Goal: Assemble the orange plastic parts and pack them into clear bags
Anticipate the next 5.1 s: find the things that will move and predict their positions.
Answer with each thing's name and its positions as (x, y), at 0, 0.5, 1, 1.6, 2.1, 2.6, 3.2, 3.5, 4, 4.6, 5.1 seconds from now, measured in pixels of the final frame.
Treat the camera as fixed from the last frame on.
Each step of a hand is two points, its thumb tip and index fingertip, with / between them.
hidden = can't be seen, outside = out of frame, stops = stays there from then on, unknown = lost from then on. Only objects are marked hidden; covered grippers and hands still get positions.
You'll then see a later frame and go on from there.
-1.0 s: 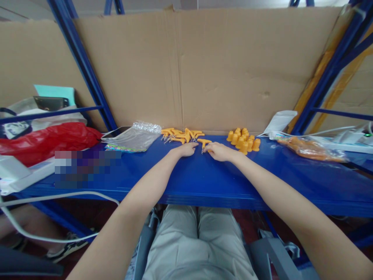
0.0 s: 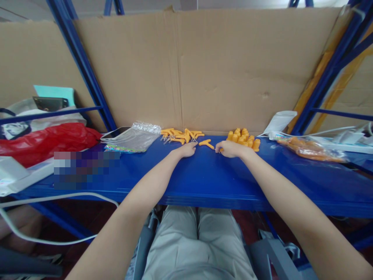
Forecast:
orange T-handle corkscrew: (208, 145) (204, 148) (201, 149) (200, 149) (200, 149) (201, 149) (201, 147) stops
orange plastic corkscrew sleeve: hidden hidden (222, 149) (223, 148) (221, 147) (218, 146) (215, 146) (215, 145) stops
left hand: (194, 148)/(198, 143) (200, 147)/(204, 145) (195, 151)/(196, 151) (195, 152)/(194, 152) (195, 151)/(194, 152) (197, 150)/(196, 150) (197, 149)/(197, 146) stops
right hand: (223, 151)/(215, 155) (222, 151)/(217, 158) (221, 150)/(212, 144) (223, 153)/(224, 151) (220, 151)/(219, 150) (220, 149)/(214, 146) (214, 149)/(209, 145) (214, 148)/(208, 142) (214, 146)/(207, 140) (215, 144)/(214, 141) (213, 146)/(213, 143)

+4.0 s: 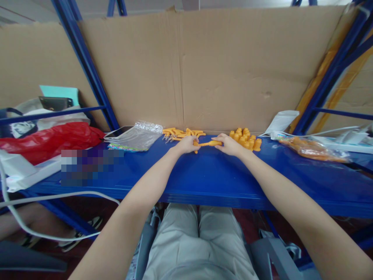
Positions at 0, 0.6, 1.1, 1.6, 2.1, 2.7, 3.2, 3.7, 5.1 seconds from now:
right hand: (216, 146)/(209, 139) (217, 144)/(215, 141) (214, 145)/(214, 143) (214, 137)/(219, 148) (215, 143)/(215, 144) (214, 141)/(217, 148) (212, 144)/(215, 146) (213, 137)/(218, 150) (211, 141)/(216, 151)

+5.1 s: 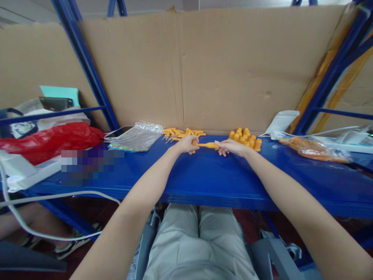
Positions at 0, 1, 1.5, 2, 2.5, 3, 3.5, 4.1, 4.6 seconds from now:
orange T-handle corkscrew: (200, 145) (201, 144) (201, 144) (209, 139) (216, 139) (215, 136) stops
orange plastic corkscrew sleeve: (213, 145) (213, 145) (213, 145) (218, 143) (221, 142) stops
left hand: (199, 148)/(199, 144) (198, 147)/(199, 140) (197, 147)/(199, 140) (197, 146)/(201, 136) (197, 148)/(197, 143) (201, 147)/(201, 145) (204, 149)/(204, 146) (196, 147)/(201, 147) (192, 146)/(195, 146)
right hand: (211, 141)/(217, 151) (214, 149)/(212, 144) (214, 148)/(213, 146) (215, 144)/(220, 149) (216, 141)/(222, 145) (217, 145)/(219, 139) (216, 149)/(214, 141) (217, 149)/(214, 148) (217, 149)/(214, 147)

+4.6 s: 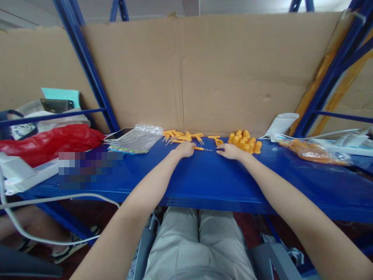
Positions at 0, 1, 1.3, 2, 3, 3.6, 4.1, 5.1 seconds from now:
orange plastic corkscrew sleeve: hidden (242, 153) (226, 147) (221, 146) (214, 149) (213, 147) stops
right hand: (217, 151)/(214, 149) (234, 143)/(236, 139) (221, 150)/(220, 144) (223, 148)/(217, 145) (214, 151)/(206, 145) (213, 149)/(207, 140) (214, 147)/(214, 143) (213, 140)/(214, 148)

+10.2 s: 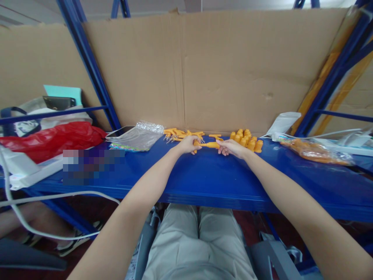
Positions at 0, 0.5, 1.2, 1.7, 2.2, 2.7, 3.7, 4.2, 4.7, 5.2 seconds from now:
orange T-handle corkscrew: (201, 145) (201, 144) (203, 142) (211, 129) (212, 135) stops
orange plastic corkscrew sleeve: (213, 145) (213, 144) (215, 138) (222, 132) (217, 142) stops
left hand: (201, 149)/(201, 144) (201, 148)/(201, 144) (197, 141)/(201, 137) (195, 142)/(198, 138) (200, 148)/(202, 143) (206, 148)/(205, 144) (195, 149)/(203, 148) (202, 151)/(203, 150) (201, 152)/(195, 149) (200, 153)/(195, 152)
right hand: (213, 140)/(218, 150) (214, 139)/(216, 148) (217, 137)/(218, 134) (220, 137)/(222, 129) (216, 145)/(213, 138) (217, 142)/(212, 138) (220, 143)/(216, 141) (220, 144)/(214, 140) (219, 145)/(213, 140) (220, 143)/(217, 137)

